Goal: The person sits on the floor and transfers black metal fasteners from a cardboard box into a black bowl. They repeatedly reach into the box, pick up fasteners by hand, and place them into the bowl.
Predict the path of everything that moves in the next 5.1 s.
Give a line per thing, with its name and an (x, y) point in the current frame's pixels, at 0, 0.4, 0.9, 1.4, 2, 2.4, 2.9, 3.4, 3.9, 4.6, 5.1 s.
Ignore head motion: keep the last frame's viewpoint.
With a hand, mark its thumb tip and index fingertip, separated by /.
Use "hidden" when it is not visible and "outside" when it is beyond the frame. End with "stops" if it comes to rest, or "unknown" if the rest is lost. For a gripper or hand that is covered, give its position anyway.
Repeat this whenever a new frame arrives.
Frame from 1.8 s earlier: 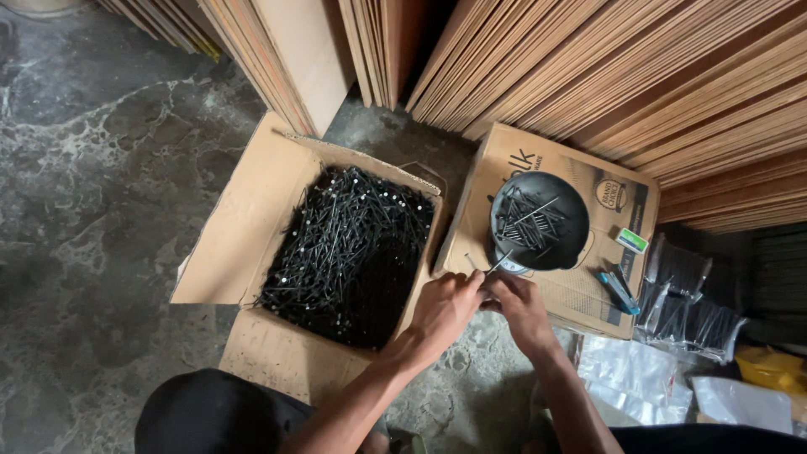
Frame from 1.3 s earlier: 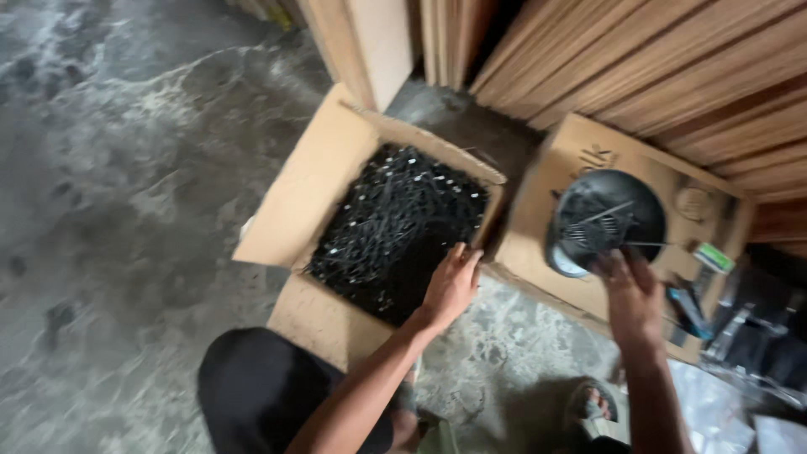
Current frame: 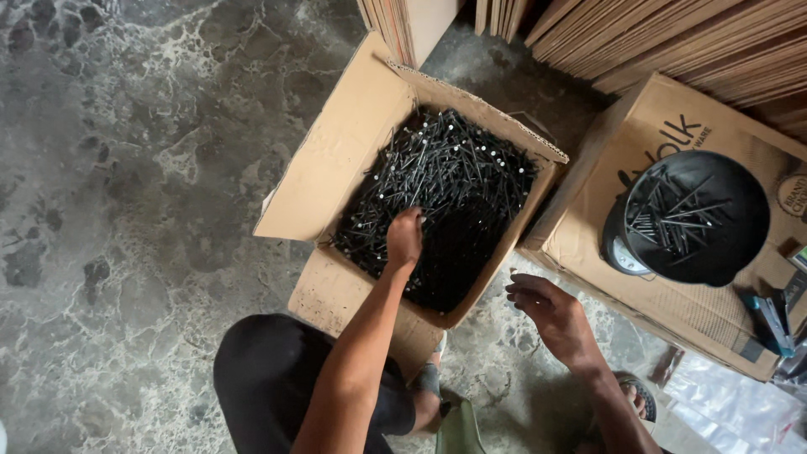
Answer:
small bunch of black nails: hidden (416, 216) (483, 221) (617, 283) (704, 252) hidden hidden hidden hidden hidden hidden
small bunch of black nails: hidden hidden hidden hidden hidden hidden hidden hidden (438, 217) (441, 253) (478, 225)
left hand: (422, 221)/(422, 212) (416, 229)/(421, 228) (485, 240)/(493, 233) (595, 319)/(617, 316) (470, 256)/(483, 244) (424, 266)/(430, 247) (434, 265)/(436, 255) (434, 262)/(437, 255) (431, 224)/(433, 222) (446, 272)/(445, 267) (475, 251)/(476, 247)
right hand: (516, 299)/(512, 280) (517, 301)/(512, 284) (527, 291)/(517, 285) (619, 284)/(598, 276) (701, 271)/(711, 254) (581, 288)/(579, 266) (507, 312)/(499, 297) (508, 312)/(501, 298) (512, 310)/(506, 294) (513, 310)/(506, 296) (528, 304)/(523, 289)

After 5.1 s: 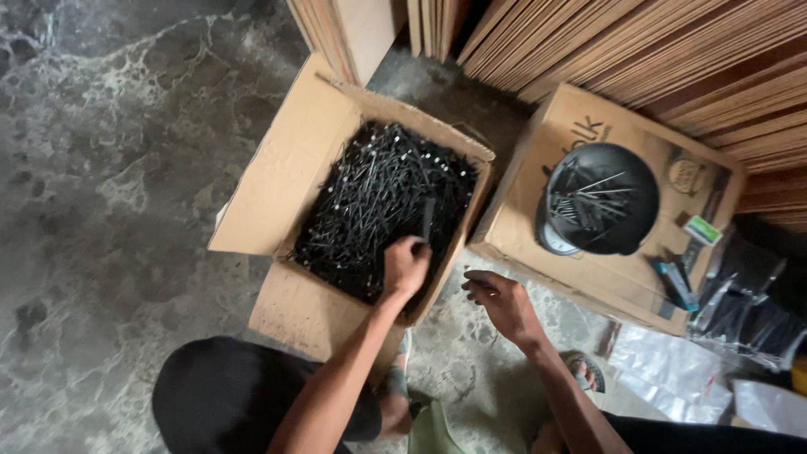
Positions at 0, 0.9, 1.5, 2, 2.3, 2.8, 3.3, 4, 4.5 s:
small bunch of black nails: (426, 224) (584, 226) hidden hidden hidden hidden hidden hidden hidden
small bunch of black nails: hidden hidden hidden (361, 199) (402, 190) (502, 252) (604, 228) hidden hidden
left hand: (426, 249)/(426, 245) (368, 237)/(374, 234) (359, 209)/(362, 207) (364, 213)/(366, 210) (398, 211)/(407, 199) (494, 300)/(507, 298) (443, 267)/(442, 236) (397, 205)/(390, 205) (402, 207)/(392, 201)
right hand: (472, 287)/(468, 275) (576, 246)/(584, 226) (448, 302)/(442, 280) (456, 296)/(450, 274) (462, 285)/(454, 274) (503, 269)/(493, 266) (594, 242)/(595, 232) (455, 284)/(452, 265) (455, 280)/(449, 267)

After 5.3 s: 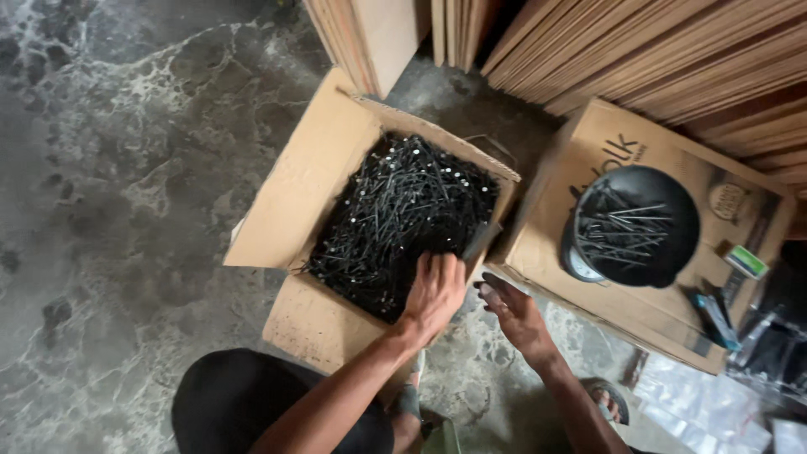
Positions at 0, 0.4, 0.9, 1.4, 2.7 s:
small bunch of black nails: (475, 245) (533, 273) (648, 254) hidden hidden
left hand: (453, 270)/(452, 268) (496, 302)/(495, 289) (434, 283)/(433, 252) (408, 246)/(398, 227) (417, 213)/(420, 200)
right hand: (484, 288)/(481, 273) (517, 278)/(512, 273) (618, 263)/(628, 256) (513, 285)/(510, 265) (477, 300)/(475, 278)

